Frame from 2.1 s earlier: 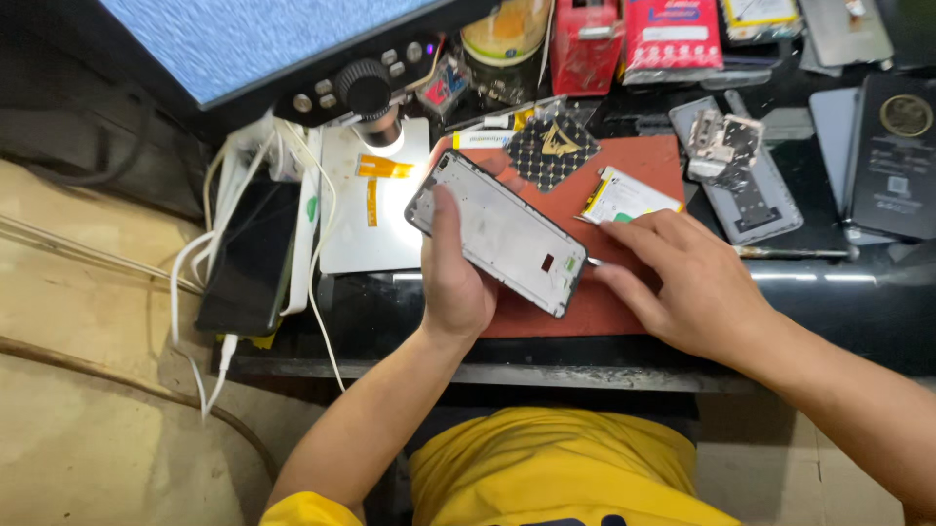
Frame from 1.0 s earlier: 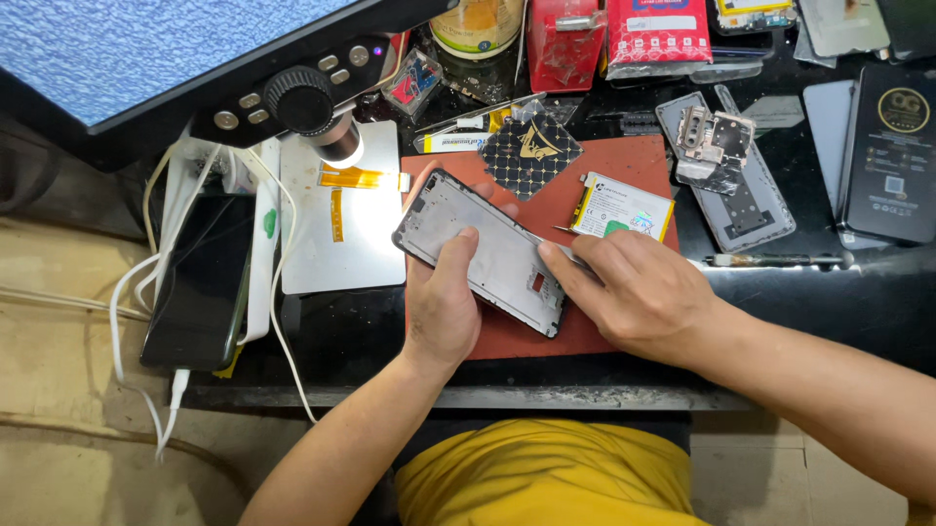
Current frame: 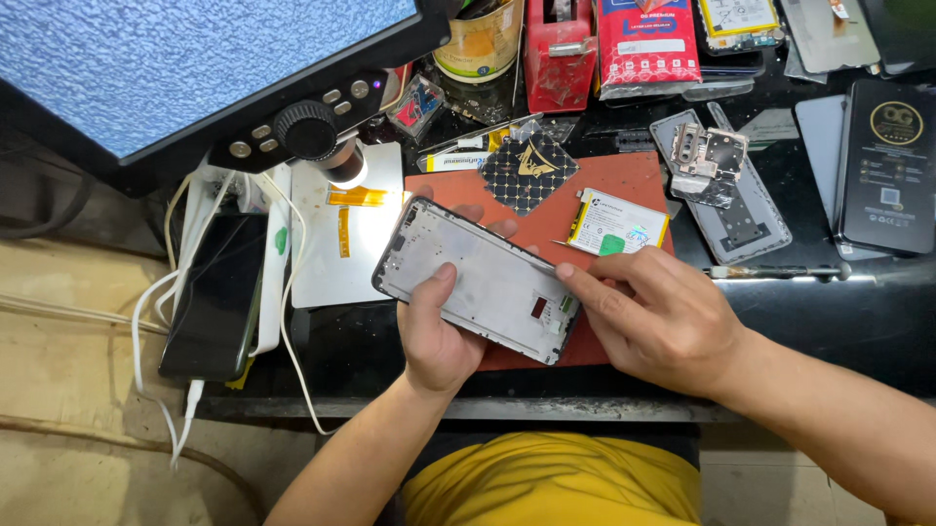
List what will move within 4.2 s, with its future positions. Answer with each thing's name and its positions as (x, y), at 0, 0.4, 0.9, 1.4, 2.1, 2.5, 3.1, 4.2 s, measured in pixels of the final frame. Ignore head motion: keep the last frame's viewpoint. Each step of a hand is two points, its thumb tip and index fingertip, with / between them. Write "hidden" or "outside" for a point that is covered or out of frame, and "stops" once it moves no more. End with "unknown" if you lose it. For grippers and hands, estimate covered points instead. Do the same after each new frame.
silver phone frame with black rim: (478, 281) (494, 295) (471, 294) (474, 296) (463, 296) (461, 296) (462, 275) (476, 276)
metal tweezers: (603, 282) (568, 270) (561, 279) (582, 281) (574, 289) (574, 285) (564, 278) (556, 254)
left hand: (452, 268)/(459, 209) (474, 286)/(492, 221) (445, 284)/(428, 208) (452, 285)/(431, 206) (403, 273)/(458, 222) (394, 265)/(457, 223) (435, 224)/(457, 208) (444, 233)/(486, 226)
right hand: (589, 279)/(564, 276) (567, 272)/(549, 266) (564, 282)/(549, 278) (569, 280)/(547, 275) (581, 288)/(544, 281) (582, 289)/(545, 279) (570, 277)/(535, 273) (564, 256)/(529, 259)

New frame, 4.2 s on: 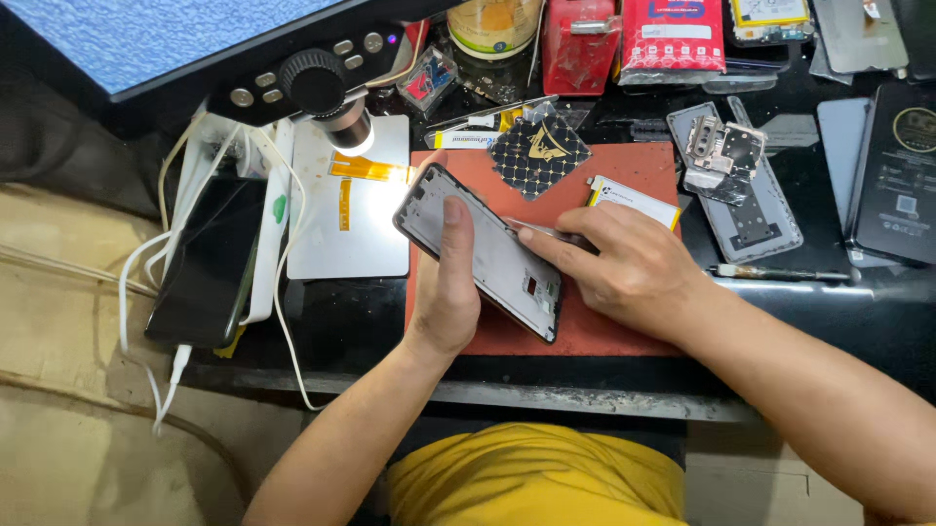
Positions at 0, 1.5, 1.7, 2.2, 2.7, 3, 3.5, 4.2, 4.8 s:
metal tweezers: (562, 237) (574, 254) (575, 254) (589, 237) (569, 253) (566, 251) (559, 250) (562, 254) (622, 219)
left hand: (450, 203)/(493, 202) (424, 217)/(491, 199) (432, 218)/(496, 198) (422, 202)/(496, 183) (416, 208)/(482, 189) (414, 204)/(483, 183) (414, 203)/(485, 183) (413, 204)/(487, 187) (425, 218)/(483, 194)
right hand: (570, 239)/(534, 240) (583, 254)/(551, 248) (585, 251)/(554, 250) (594, 240)/(576, 229) (575, 253)/(552, 249) (583, 254)/(550, 251) (568, 248)/(543, 249) (572, 247)/(547, 248) (608, 220)/(602, 196)

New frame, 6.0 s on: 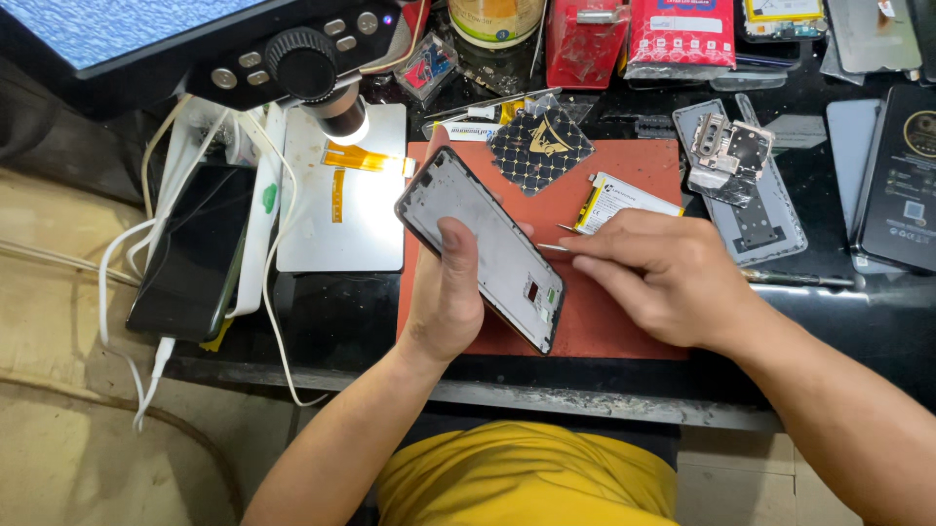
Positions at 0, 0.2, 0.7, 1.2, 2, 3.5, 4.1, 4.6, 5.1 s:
silver phone frame with black rim: (480, 248) (473, 249) (462, 261) (458, 263) (452, 262) (462, 234) stops
metal tweezers: (582, 256) (615, 231) (590, 260) (604, 258) (585, 271) (589, 266) stops
left hand: (454, 228)/(509, 211) (436, 227)/(505, 201) (367, 248)/(402, 142) (357, 250)/(396, 141) (357, 262)/(400, 141) (470, 222)/(438, 149) (472, 224)/(438, 148) (477, 225)/(454, 157) (482, 224)/(449, 155)
right hand: (580, 264)/(553, 244) (612, 244)/(600, 227) (585, 267)/(576, 243) (611, 261)/(595, 249) (589, 273)/(570, 261) (604, 278)/(577, 259) (598, 275)/(574, 255) stops

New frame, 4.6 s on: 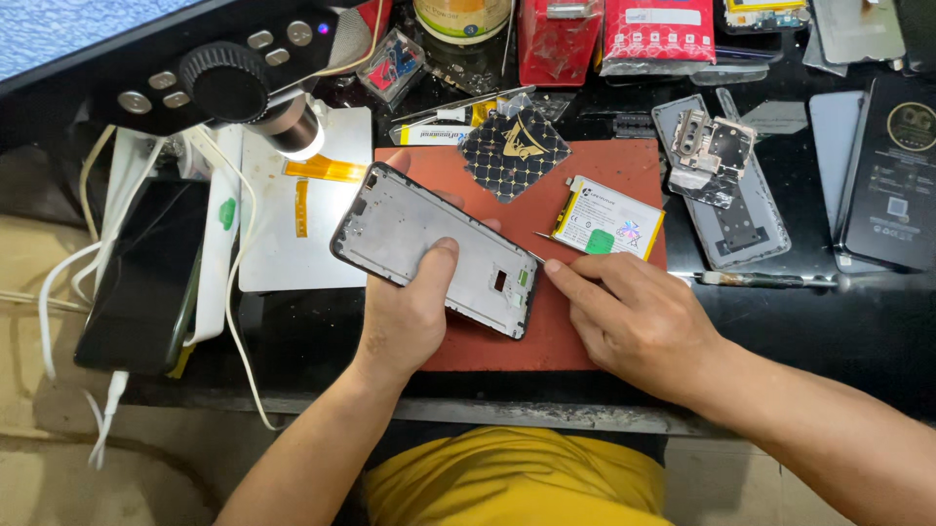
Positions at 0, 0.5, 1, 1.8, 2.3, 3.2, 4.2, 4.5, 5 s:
silver phone frame with black rim: (434, 250) (435, 249) (435, 252) (441, 259) (456, 261) (464, 263) (445, 292) stops
metal tweezers: (565, 276) (565, 273) (561, 270) (557, 271) (565, 269) (581, 272) (601, 266) (581, 290) (606, 265)
left hand: (448, 241)/(421, 167) (452, 240)/(415, 165) (451, 242)/(415, 170) (456, 250)/(416, 179) (474, 259)/(475, 222) (493, 243)/(478, 203) (426, 264)/(409, 168) (349, 286)/(417, 174) (354, 287)/(424, 172)
right hand: (578, 286)/(552, 267) (572, 285)/(550, 264) (565, 281)/(541, 261) (560, 286)/(532, 258) (566, 283)/(538, 256) (580, 276)/(552, 265) (607, 277)/(592, 242) (584, 297)/(566, 271) (600, 278)/(595, 260)

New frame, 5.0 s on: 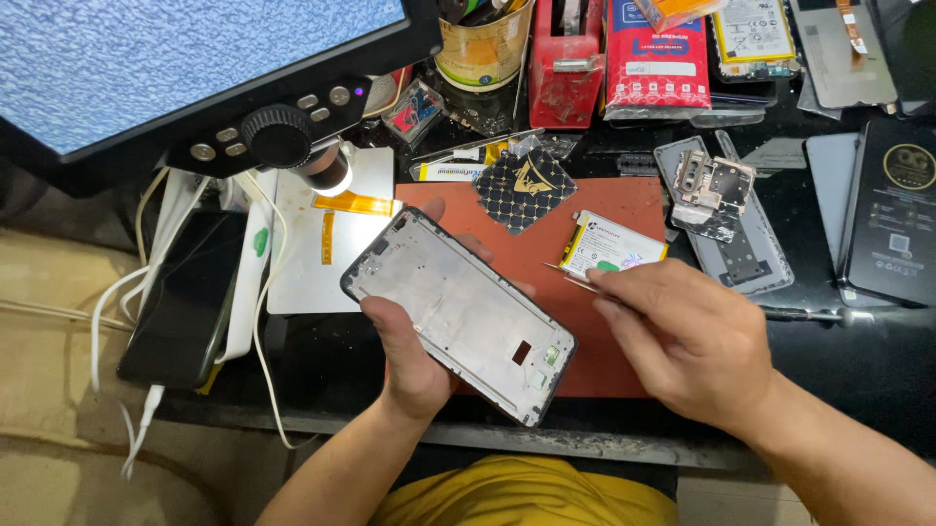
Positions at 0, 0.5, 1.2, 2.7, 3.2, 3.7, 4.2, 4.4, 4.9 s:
silver phone frame with black rim: (458, 316) (446, 313) (434, 304) (450, 290) stops
metal tweezers: (604, 294) (632, 295) (578, 316) (571, 305) stops
left hand: (371, 309)/(437, 207) (345, 298)/(423, 204) (347, 297)/(403, 206) (430, 268)/(414, 206) (431, 264)/(408, 203) (432, 266)/(408, 204) stops
right hand: (598, 306)/(593, 289) (642, 292)/(633, 301) (596, 328)/(568, 306) (582, 320)/(565, 296) (581, 322)/(557, 302) (576, 321)/(552, 302) stops

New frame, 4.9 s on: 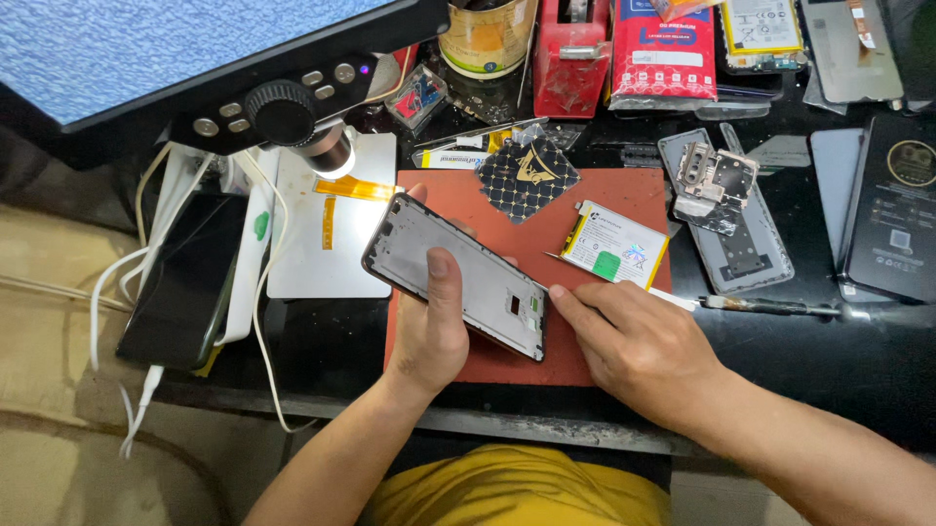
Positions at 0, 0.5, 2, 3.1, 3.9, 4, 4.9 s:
silver phone frame with black rim: (456, 276) (457, 274) (396, 398) (420, 401) (411, 374) (409, 370) (442, 400)
metal tweezers: (570, 300) (570, 294) (512, 317) (501, 306) (513, 302) (513, 304) (517, 318)
left hand: (442, 253)/(416, 191) (437, 251)/(421, 188) (510, 428)/(338, 410) (547, 427)/(360, 412) (518, 369)/(326, 375) (508, 363)/(319, 369) (531, 372)/(366, 417)
right hand: (574, 314)/(556, 293) (577, 307)/(557, 286) (532, 335)/(506, 319) (525, 320)/(488, 302) (529, 319)/(505, 294) (528, 318)/(503, 295) (526, 327)/(504, 314)

